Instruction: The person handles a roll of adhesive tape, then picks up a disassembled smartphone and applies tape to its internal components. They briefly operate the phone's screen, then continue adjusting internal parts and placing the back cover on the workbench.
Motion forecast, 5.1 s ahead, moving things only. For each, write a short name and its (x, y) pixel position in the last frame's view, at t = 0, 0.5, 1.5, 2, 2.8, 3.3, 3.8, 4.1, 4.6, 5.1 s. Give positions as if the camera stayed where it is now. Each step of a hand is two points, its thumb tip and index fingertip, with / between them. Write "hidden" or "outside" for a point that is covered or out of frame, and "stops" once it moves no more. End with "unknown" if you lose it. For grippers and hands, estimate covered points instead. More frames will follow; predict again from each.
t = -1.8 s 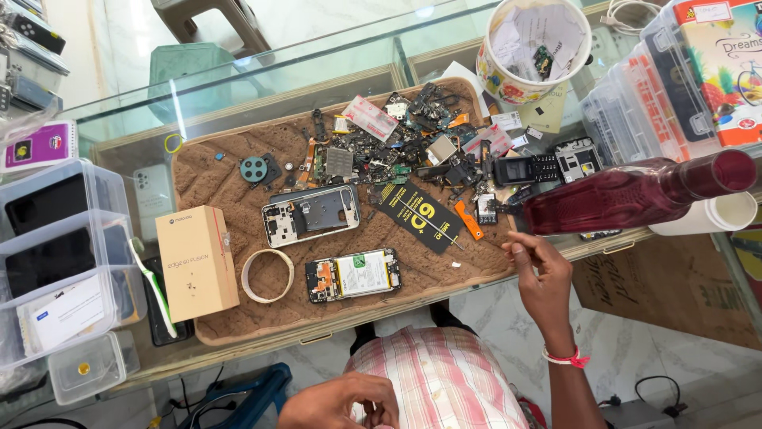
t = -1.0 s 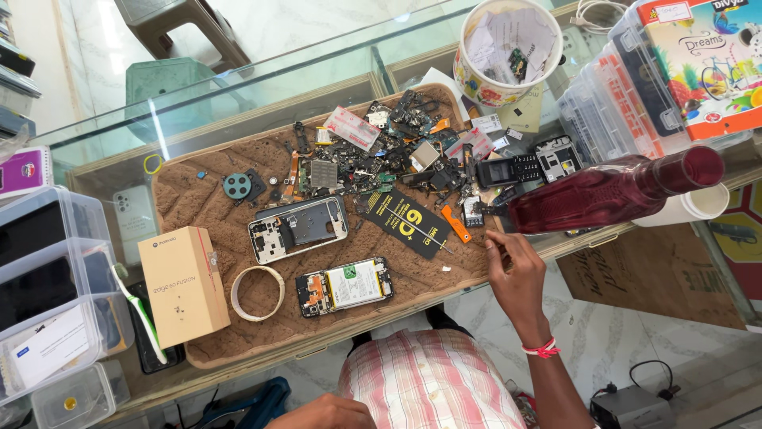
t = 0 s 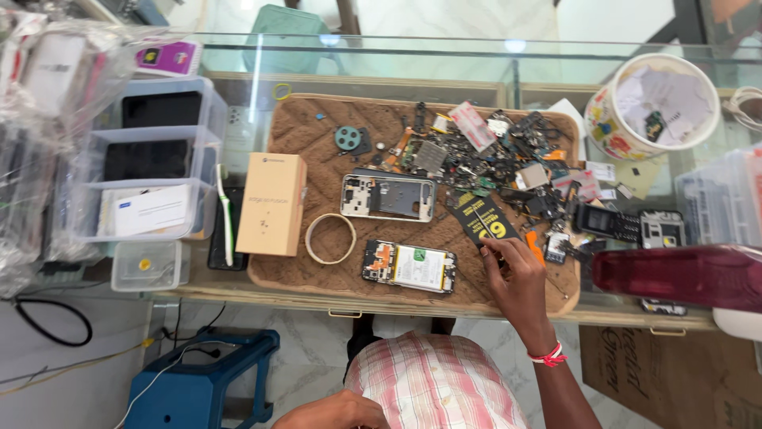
silver phone mid-frame: (388, 197) (388, 197) (388, 197) (388, 197) (388, 197) (388, 197) (384, 190) (415, 157) (416, 162) (382, 187)
left hand: outside (372, 422)/(378, 416) (397, 374)/(386, 365) (420, 373)/(406, 363) (441, 356)/(437, 340) (386, 340)/(387, 318) (356, 330)/(357, 305) (355, 329)/(355, 304) (350, 311)/(350, 286) (341, 312)/(341, 289)
right hand: (486, 250)/(484, 240) (443, 233)/(436, 220) (356, 309)/(349, 301) (467, 267)/(465, 258) (505, 264)/(506, 245) (396, 235)/(390, 181) (397, 222)/(396, 169) (426, 198)/(434, 143) (424, 204)/(433, 150) (396, 218)/(393, 171)

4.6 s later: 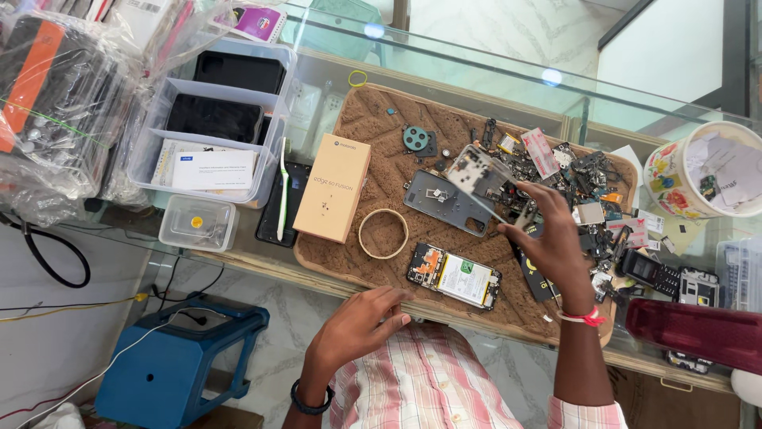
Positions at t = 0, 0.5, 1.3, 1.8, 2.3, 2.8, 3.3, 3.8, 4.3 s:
silver phone mid-frame: (491, 187) (446, 202) (544, 194) (556, 217) (522, 227) (462, 227) (474, 229) stops
grey-blue phone back cover: (448, 203) (451, 206) (548, 200) (558, 222) (524, 232) (466, 230) (477, 232) stops
small black phone speaker module: hidden hidden (471, 212) (490, 209) (451, 210) (428, 248) (471, 293) (515, 331) (514, 295)
left hand: (409, 320)/(408, 295) (400, 319)/(398, 295) (425, 286)/(427, 270) (463, 224)/(478, 215) (443, 210)/(442, 199) (419, 247)/(417, 224) (462, 292)/(459, 271) (502, 323)/(497, 305) (480, 313)/(488, 273)
right hand: (496, 231)/(519, 182) (459, 236)/(468, 191) (546, 237)/(578, 190) (559, 260)/(594, 218) (530, 268)/(559, 228) (476, 262)/(487, 221) (517, 281)/(537, 248) (498, 355)/(518, 304) (493, 321)/(514, 269)

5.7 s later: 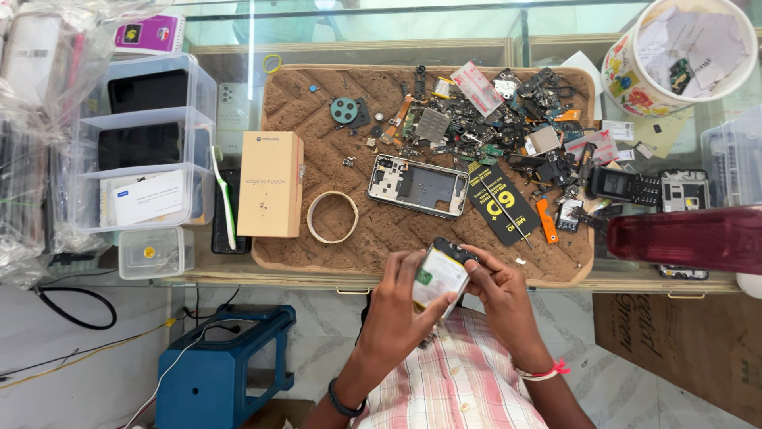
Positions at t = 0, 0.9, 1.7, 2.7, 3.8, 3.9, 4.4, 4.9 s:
disassembled smartphone with exposed battery: (437, 281) (439, 343) (440, 344) (438, 344) (442, 332) (442, 331) (431, 269) (436, 247)
small black phone speaker module: (454, 250) (446, 301) (447, 302) (445, 301) (451, 284) (452, 281) (471, 249) (473, 243)
left hand: (451, 296)/(424, 252) (423, 301)/(432, 291) (422, 299)/(432, 292) (424, 302)/(432, 293) (446, 290)/(444, 291) (450, 288)/(446, 289) (397, 251)/(396, 246) (411, 273)/(414, 224)
right hand: (471, 263)/(457, 250) (470, 308)/(460, 290) (469, 310)/(461, 290) (468, 306)/(457, 294) (467, 296)/(454, 287) (466, 295)/(454, 286) (480, 261)/(467, 260) (475, 253)/(467, 251)

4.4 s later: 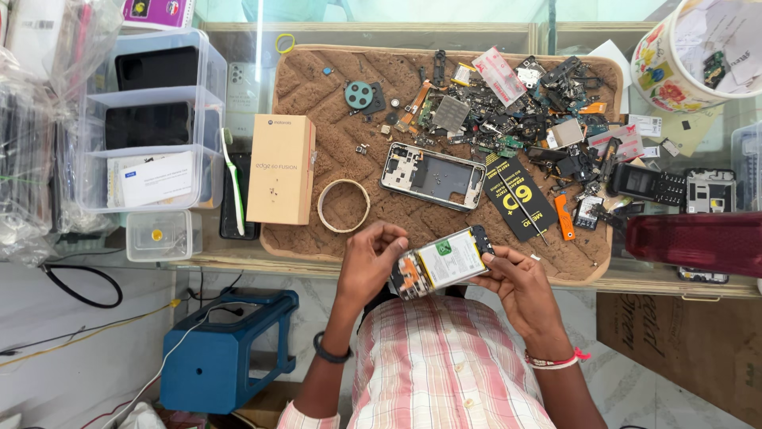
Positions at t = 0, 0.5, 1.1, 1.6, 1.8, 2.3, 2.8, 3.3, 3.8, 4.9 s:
disassembled smartphone with exposed battery: (441, 262) (447, 240) (442, 238) (434, 235) stops
silver phone mid-frame: (433, 176) (433, 176) (433, 176) (433, 176) (433, 176) (424, 176) (428, 171) (383, 135) stops
left hand: (406, 243)/(405, 237) (420, 266)/(426, 216) (415, 265)/(421, 216) (454, 264)/(440, 214) (468, 268)/(459, 223) (437, 236)/(416, 205) (422, 230)/(405, 210) (419, 228)/(404, 210) (424, 231)/(402, 201) (437, 237)/(422, 210)
right hand: (492, 256)/(478, 254) (486, 247)/(477, 244) (476, 259)/(489, 237) (489, 238)/(496, 216) (481, 209)/(487, 189) (441, 212)/(443, 157) (444, 202)/(449, 151) (405, 162)/(388, 112) (440, 178)/(434, 169) (490, 215)/(485, 217)

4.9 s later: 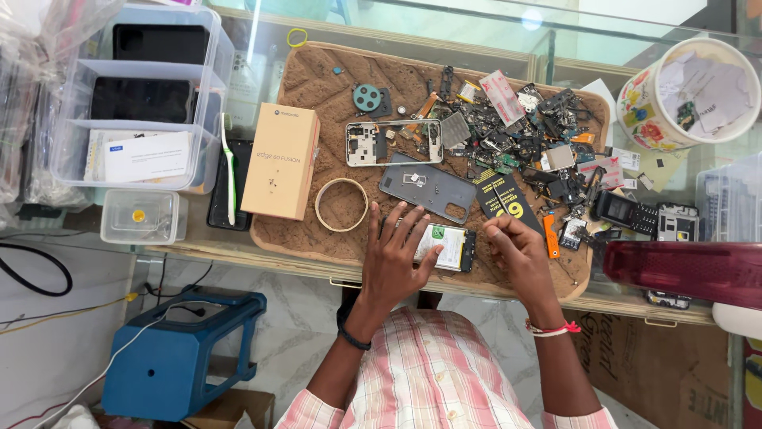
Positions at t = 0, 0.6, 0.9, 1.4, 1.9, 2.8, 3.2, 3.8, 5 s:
right hand: (490, 230)/(485, 231) (466, 196)/(461, 188) (505, 226)/(502, 219) (477, 214)/(477, 205) (448, 200)/(454, 198) (478, 238)/(480, 236) (477, 239)/(478, 231) (480, 249)/(477, 235) (435, 208)/(436, 200)

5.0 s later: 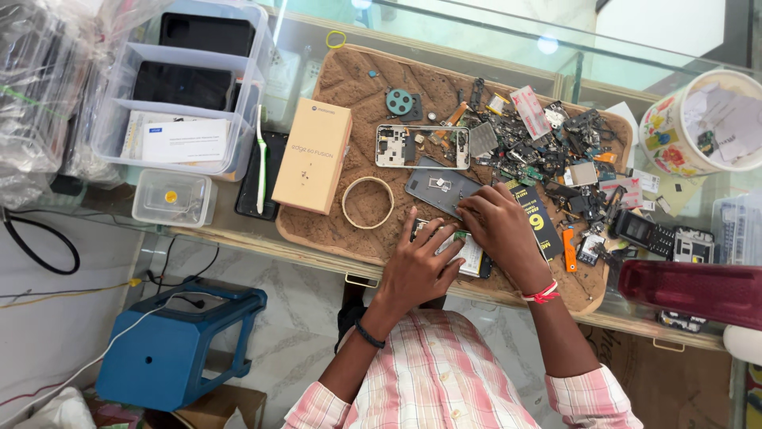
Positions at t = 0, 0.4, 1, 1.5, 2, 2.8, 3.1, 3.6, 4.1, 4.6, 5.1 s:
left hand: (461, 262)/(460, 243) (460, 262)/(458, 243) (461, 263)/(461, 242) (463, 263)/(464, 242) (459, 264)/(457, 245) (460, 268)/(485, 263) stops
right hand: (461, 213)/(463, 206) (457, 209)/(460, 205) (500, 232)/(493, 238) (478, 217)/(480, 212) (454, 213)/(455, 205) (498, 258)/(498, 249) stops

